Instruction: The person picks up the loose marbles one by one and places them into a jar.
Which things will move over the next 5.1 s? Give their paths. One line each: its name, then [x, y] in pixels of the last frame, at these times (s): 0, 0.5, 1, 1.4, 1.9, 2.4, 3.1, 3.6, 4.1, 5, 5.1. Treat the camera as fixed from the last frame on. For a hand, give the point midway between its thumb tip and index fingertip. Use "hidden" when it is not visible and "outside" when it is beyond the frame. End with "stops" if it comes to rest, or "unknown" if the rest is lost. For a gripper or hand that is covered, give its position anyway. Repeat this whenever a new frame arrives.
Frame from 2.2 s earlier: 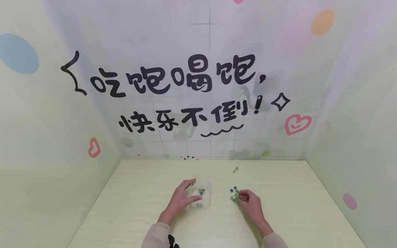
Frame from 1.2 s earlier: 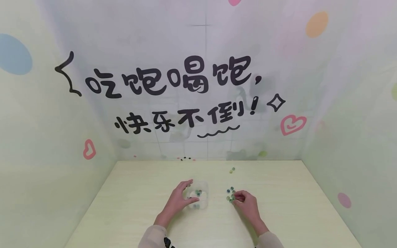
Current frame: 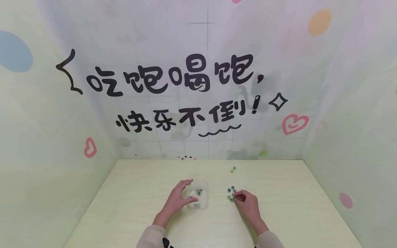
green glass marble: [234, 197] [234, 198] [234, 198] [234, 197] [233, 195] [228, 194] [218, 192] [211, 191] [208, 192] hidden hidden
right hand: [229, 198] [229, 198] [230, 199] [229, 198] [227, 195] [223, 193] [212, 191] [205, 190] [202, 191] [211, 190] [212, 190]

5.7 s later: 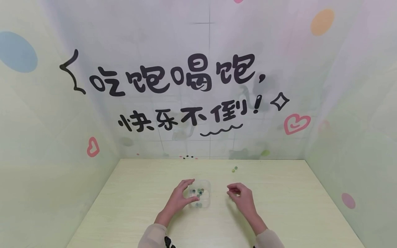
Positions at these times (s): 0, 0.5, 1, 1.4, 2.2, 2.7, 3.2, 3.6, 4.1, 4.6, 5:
pale green glass marble: [233, 200] [233, 200] hidden hidden [233, 199] [233, 199] [233, 200] [233, 199] [230, 197] [227, 194] [223, 191]
right hand: [222, 189] [225, 192] [226, 195] [227, 197] [227, 199] [227, 200] [227, 200] [227, 200] [224, 198] [221, 193] [217, 192]

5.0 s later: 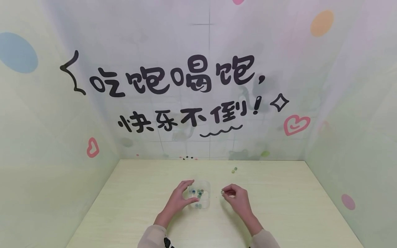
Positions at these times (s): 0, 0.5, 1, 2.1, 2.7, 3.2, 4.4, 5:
pale green glass marble: [223, 192] [217, 191] [213, 191] [208, 193] hidden hidden hidden hidden
right hand: [217, 192] [212, 191] [207, 191] [202, 192] [204, 192] [207, 192] [219, 190] [226, 188]

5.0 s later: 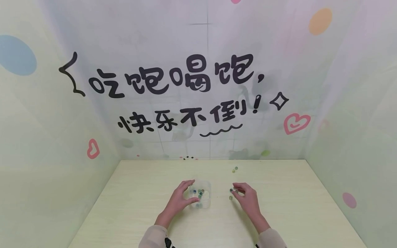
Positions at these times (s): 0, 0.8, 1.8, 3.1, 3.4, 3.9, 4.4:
yellow-green glass marble: [231, 198] [231, 198] [230, 198] [228, 195] [226, 193] [221, 191] [218, 191]
right hand: [227, 188] [224, 194] [224, 198] [224, 195] [221, 193] [216, 191] [212, 190]

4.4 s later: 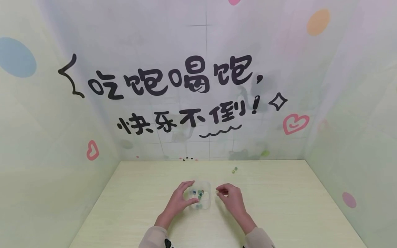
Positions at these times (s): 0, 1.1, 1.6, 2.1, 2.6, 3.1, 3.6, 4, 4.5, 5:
yellow-green glass marble: [217, 192] [210, 193] [209, 194] stops
right hand: [212, 191] [204, 193] [206, 193] [209, 193] [213, 193] [218, 191] [225, 190] [230, 191] [230, 194] [230, 195]

